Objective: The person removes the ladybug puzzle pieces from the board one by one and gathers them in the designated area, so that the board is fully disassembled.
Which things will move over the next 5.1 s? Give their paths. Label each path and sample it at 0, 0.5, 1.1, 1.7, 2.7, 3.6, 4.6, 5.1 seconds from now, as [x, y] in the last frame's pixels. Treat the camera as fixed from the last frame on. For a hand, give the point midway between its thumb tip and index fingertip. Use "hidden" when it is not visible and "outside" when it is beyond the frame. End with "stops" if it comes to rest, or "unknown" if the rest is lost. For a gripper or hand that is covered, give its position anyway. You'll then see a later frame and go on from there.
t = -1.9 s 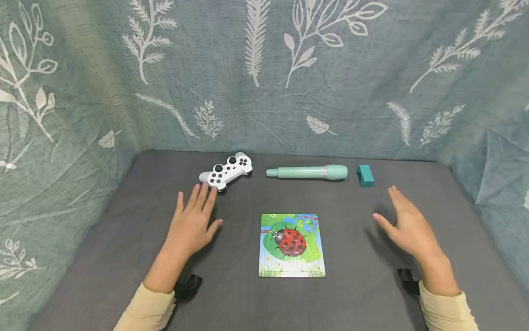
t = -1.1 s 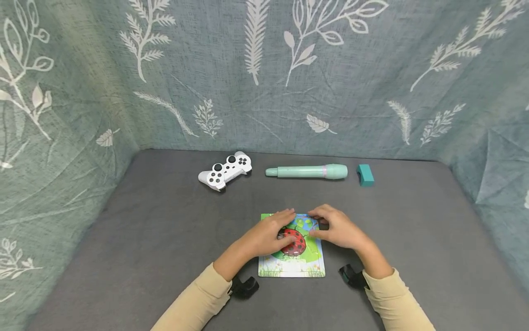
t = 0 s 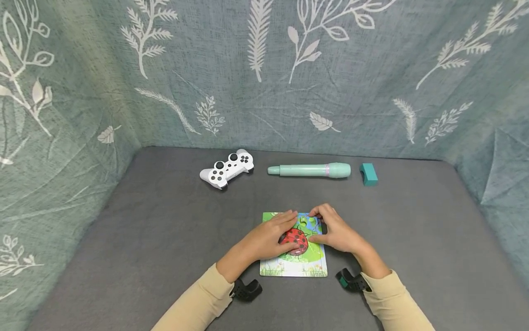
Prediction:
blue and green leafy corner puzzle piece: [309, 224] [310, 226] [333, 215] [390, 212] [411, 213] stops
right hand: [296, 226] [299, 224] [322, 212] [376, 209] [397, 207] [306, 206] [283, 225] [284, 223]

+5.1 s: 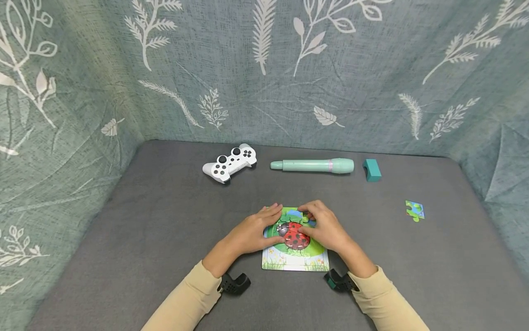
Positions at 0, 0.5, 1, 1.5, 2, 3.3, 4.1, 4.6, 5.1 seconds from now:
blue, green and red edge puzzle piece: [295, 219] [295, 218] [305, 210] [346, 200] [374, 201] [380, 203] stops
right hand: [286, 218] [285, 216] [295, 209] [336, 199] [362, 199] [346, 194] [279, 214] [272, 226] [271, 227]

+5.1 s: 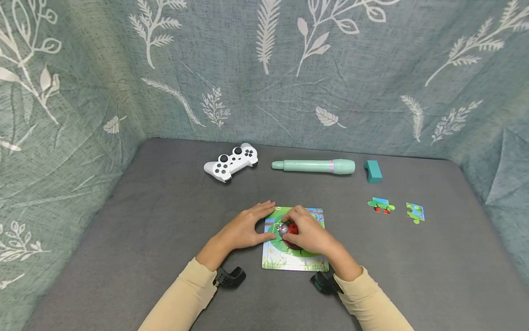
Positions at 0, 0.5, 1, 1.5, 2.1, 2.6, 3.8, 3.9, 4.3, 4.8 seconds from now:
green corner puzzle piece with ladybug eye: [277, 218] [278, 218] [279, 217] [279, 218] [279, 218] [287, 215] [349, 200] stops
left hand: [266, 220] [266, 220] [266, 221] [266, 220] [265, 218] [266, 219] [266, 220] [266, 220] [266, 220] [276, 226]
right hand: [272, 227] [271, 228] [272, 218] [270, 218] [271, 217] [281, 213] [341, 198] [341, 198] [339, 195] [314, 222]

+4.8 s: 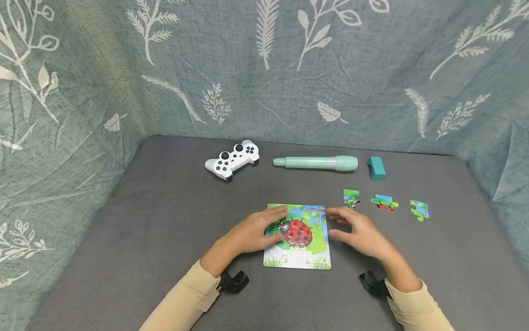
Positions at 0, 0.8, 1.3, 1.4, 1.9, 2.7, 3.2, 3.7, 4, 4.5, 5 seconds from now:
light green puzzle piece with red spotted end: [313, 235] [313, 235] [313, 235] [313, 235] [313, 233] [364, 218] [412, 228] [422, 234] stops
right hand: [315, 219] [306, 234] [306, 235] [306, 234] [307, 232] [356, 217] [403, 224] [411, 231] [411, 233] [403, 221] [343, 216]

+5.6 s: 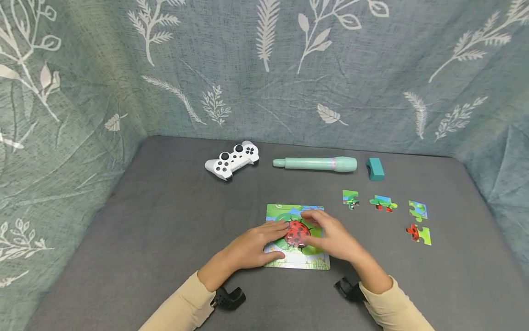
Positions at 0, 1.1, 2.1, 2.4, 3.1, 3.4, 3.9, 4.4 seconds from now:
red black-spotted puzzle piece: [296, 234] [297, 234] [323, 220] [349, 221] [387, 226] stops
right hand: [290, 225] [289, 234] [315, 219] [339, 218] [377, 223] [375, 225] [372, 222] [327, 220]

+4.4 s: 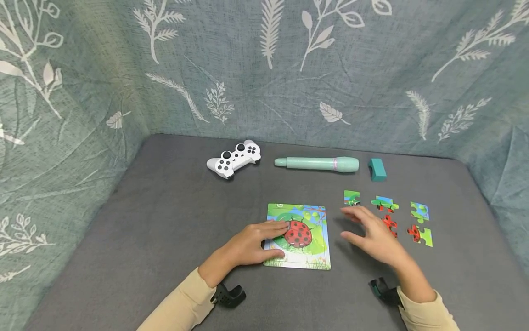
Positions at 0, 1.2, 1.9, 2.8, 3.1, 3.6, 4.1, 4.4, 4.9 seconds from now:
green puzzle piece with ladybug head: hidden [282, 231] [283, 229] [301, 219] [326, 217] [357, 220] stops
left hand: [275, 240] [269, 229] unknown
right hand: [328, 220] [275, 232] [275, 231] [292, 219] [318, 217] [346, 219] [346, 218] [330, 227] [312, 247]

